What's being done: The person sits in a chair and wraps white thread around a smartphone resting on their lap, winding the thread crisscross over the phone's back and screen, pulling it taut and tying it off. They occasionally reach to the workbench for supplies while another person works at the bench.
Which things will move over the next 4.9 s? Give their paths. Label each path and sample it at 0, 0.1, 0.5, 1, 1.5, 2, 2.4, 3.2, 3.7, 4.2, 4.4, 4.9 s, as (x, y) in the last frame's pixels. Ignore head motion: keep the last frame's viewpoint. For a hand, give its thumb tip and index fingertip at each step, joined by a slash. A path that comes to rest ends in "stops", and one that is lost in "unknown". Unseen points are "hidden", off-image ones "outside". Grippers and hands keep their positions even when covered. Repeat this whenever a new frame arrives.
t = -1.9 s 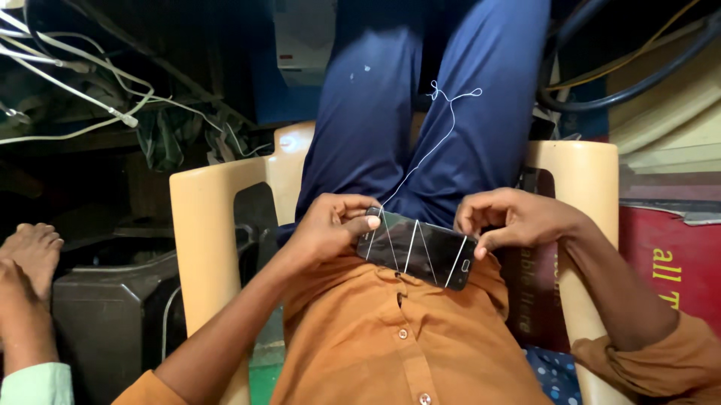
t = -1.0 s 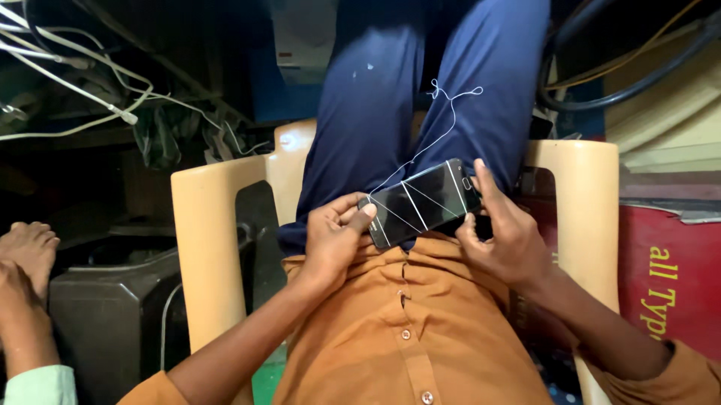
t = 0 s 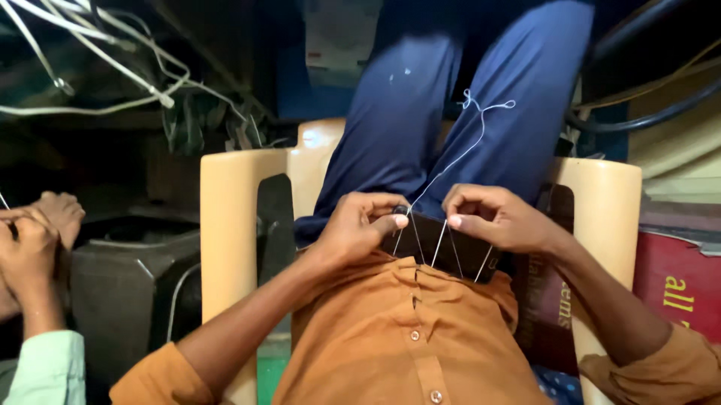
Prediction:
black smartphone: (444, 244) (443, 247) (443, 253) (437, 221) (436, 212) (435, 211) (439, 207) (445, 216) (454, 246) (456, 249) (457, 249) (445, 180)
white thread: (433, 183) (432, 185) (436, 186) (432, 172) (431, 167) (433, 163) (435, 161) (436, 158) (421, 206) (426, 209) (425, 211) (443, 180)
left hand: (404, 222)/(411, 215) (406, 224)/(414, 217) (406, 229)/(415, 224) (396, 208)/(401, 199) (398, 203)/(403, 196) (400, 202)/(403, 194) (397, 200)/(401, 192) (393, 199)/(400, 191) (409, 216)/(417, 216) (416, 225)/(423, 209) (416, 221)/(421, 209) (386, 174)/(390, 167)
right hand: (452, 223)/(454, 226) (451, 218)/(451, 226) (453, 207)/(461, 231) (466, 214)/(467, 186) (446, 240)/(456, 177) (447, 237)/(444, 181) (452, 237)/(467, 171) (509, 155)/(508, 121) (434, 199)/(428, 195) (436, 197)/(431, 190) (439, 194)/(432, 190) (427, 224)/(415, 217)

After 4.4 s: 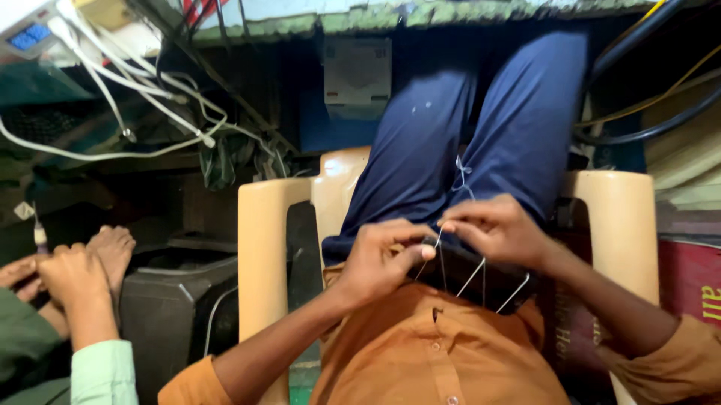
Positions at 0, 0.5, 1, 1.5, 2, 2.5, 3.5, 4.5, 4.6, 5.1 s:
black smartphone: (471, 278) (457, 212) (440, 200) (437, 197) (432, 213) (441, 240) (449, 252) (511, 289) (517, 287) (469, 245)
white thread: (439, 241) (456, 212) (440, 200) (437, 196) (435, 213) (431, 222) (458, 255) (458, 212) (463, 210) (477, 185)
left hand: (431, 251)/(435, 239) (401, 207)/(406, 200) (392, 201)/(391, 195) (387, 202)/(387, 197) (391, 213)/(388, 204) (407, 236)/(415, 221) (400, 276)/(425, 241) (431, 249)/(448, 236) (442, 253)/(454, 240) (425, 218)/(429, 205)
right hand: (452, 226)/(446, 221) (444, 254)/(431, 248) (435, 274)/(417, 250) (422, 284)/(412, 256) (427, 275)/(414, 242) (463, 231)/(447, 208) (506, 259)/(512, 242) (471, 168)/(468, 153) (477, 163)/(473, 149) (534, 147)/(538, 137)

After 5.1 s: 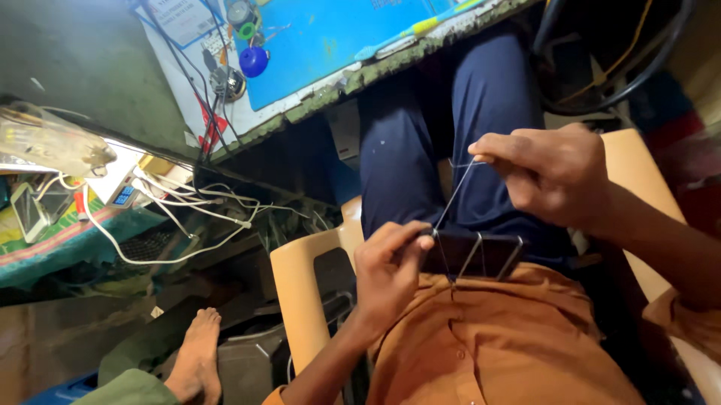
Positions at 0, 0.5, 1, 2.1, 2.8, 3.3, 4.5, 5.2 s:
black smartphone: (473, 254) (434, 206) (477, 244) (526, 271) (434, 205) (420, 196) (409, 225) (398, 218)
white thread: (453, 199) (437, 220) (458, 220) (462, 221) (437, 205) (417, 196) (411, 208) (414, 186)
left hand: (425, 240)/(424, 228) (381, 208)/(388, 203) (430, 236)/(429, 224) (455, 261)/(460, 243) (404, 188)/(400, 182) (419, 214)/(408, 177) (372, 195)/(391, 194) (389, 187)/(392, 184)
right hand: (485, 153)/(478, 146) (501, 179)/(477, 179) (514, 174)/(483, 172) (460, 180)/(448, 169) (439, 260)/(422, 245) (440, 211)/(427, 202) (439, 183)/(439, 178) (439, 176)/(443, 176)

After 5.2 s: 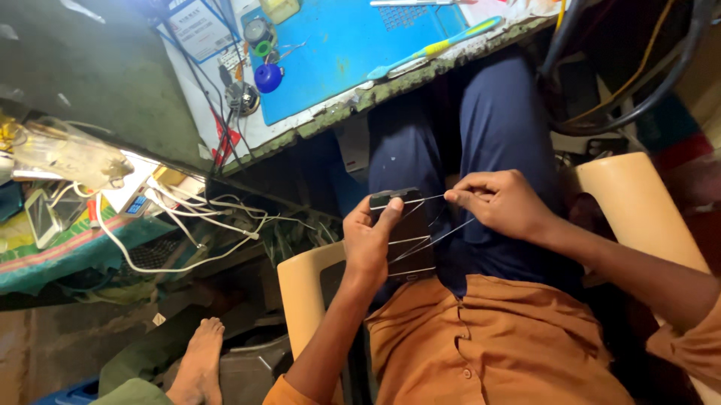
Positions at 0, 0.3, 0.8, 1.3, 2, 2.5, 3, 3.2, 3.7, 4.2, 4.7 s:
black smartphone: (406, 234) (395, 219) (380, 173) (382, 189) (441, 283) (437, 294) (448, 289) (454, 289) (455, 289) (451, 290) (470, 226)
white thread: (421, 202) (423, 187) (403, 182) (422, 142) (429, 199) (420, 215) (424, 214) (428, 215) (428, 214) (428, 217) (427, 241)
left hand: (397, 203)/(400, 200) (382, 184)/(384, 180) (353, 141)/(355, 138) (352, 157)/(356, 153) (403, 275)/(405, 239) (394, 292)/(404, 264) (402, 287)/(408, 265) (403, 289)/(409, 267) (406, 290)/(413, 268) (397, 286)/(409, 265) (406, 249)/(409, 229)
right hand: (447, 194)/(451, 193) (455, 168)/(446, 178) (432, 218)/(439, 236) (503, 125)/(489, 129) (458, 127)/(455, 122) (439, 142)/(436, 138) (442, 143)/(440, 138) (442, 141)/(440, 134) (444, 144)/(441, 137) (450, 140)/(444, 135) (424, 268)/(412, 261)

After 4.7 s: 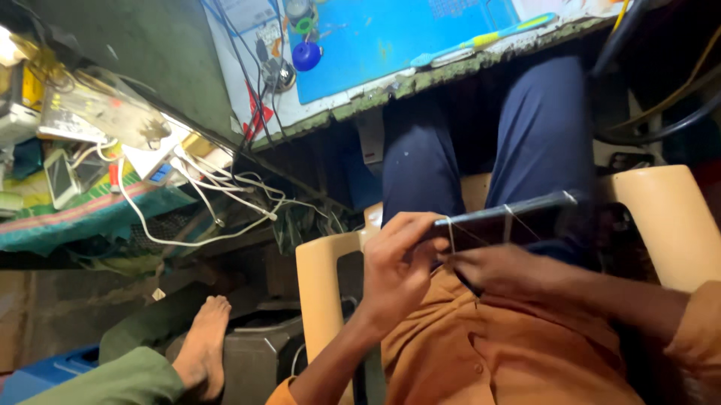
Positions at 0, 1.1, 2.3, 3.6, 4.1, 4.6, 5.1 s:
black smartphone: (505, 224) (462, 231) (526, 288) (434, 195) (451, 194) (466, 193) (425, 178)
white thread: (453, 237) (461, 229) (464, 231) (418, 221) (446, 196) (461, 195) (420, 191)
left hand: (435, 242)/(441, 221) (421, 242)/(431, 218) (428, 276)/(453, 258) (402, 219)/(397, 197) (415, 214)/(414, 196) (420, 218)/(419, 198) (386, 207)/(383, 187)
right hand: (443, 265)/(432, 256) (502, 219)/(483, 206) (487, 182)/(473, 172) (436, 259)/(431, 249) (440, 236)/(429, 214) (448, 242)/(440, 220) (446, 246)/(442, 233)

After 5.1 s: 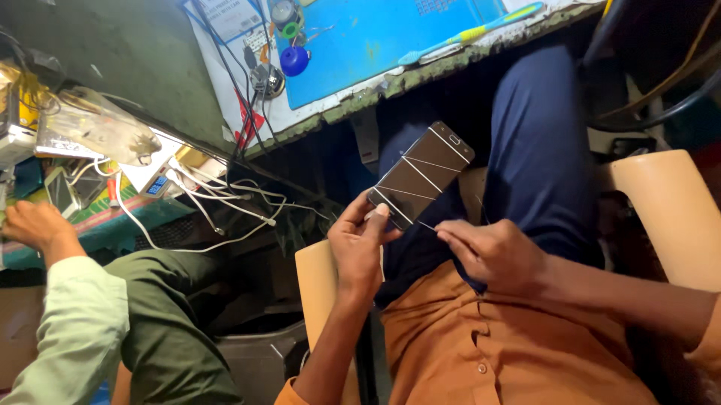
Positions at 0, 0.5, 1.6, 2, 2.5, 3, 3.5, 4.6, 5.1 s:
black smartphone: (421, 175) (421, 167) (444, 205) (496, 244) (523, 291) (524, 312) (466, 334) (442, 329) (408, 213)
white thread: (417, 189) (411, 184) (462, 215) (499, 204) (498, 223) (502, 297) (457, 323) (426, 317) (407, 214)
left hand: (384, 206)/(380, 187) (383, 200)/(380, 183) (403, 228)/(403, 204) (440, 255)/(450, 233) (439, 283)/(463, 271) (429, 282)/(445, 280) (395, 285)/(390, 292) (375, 276)/(366, 278) (360, 224)/(355, 205)
right hand: (445, 243)/(440, 230) (436, 251)/(427, 236) (533, 208)/(510, 193) (558, 180)/(556, 154) (537, 161)/(533, 146) (442, 237)/(432, 229) (451, 249)/(437, 242) (447, 271)/(428, 269) (461, 284)/(426, 234)

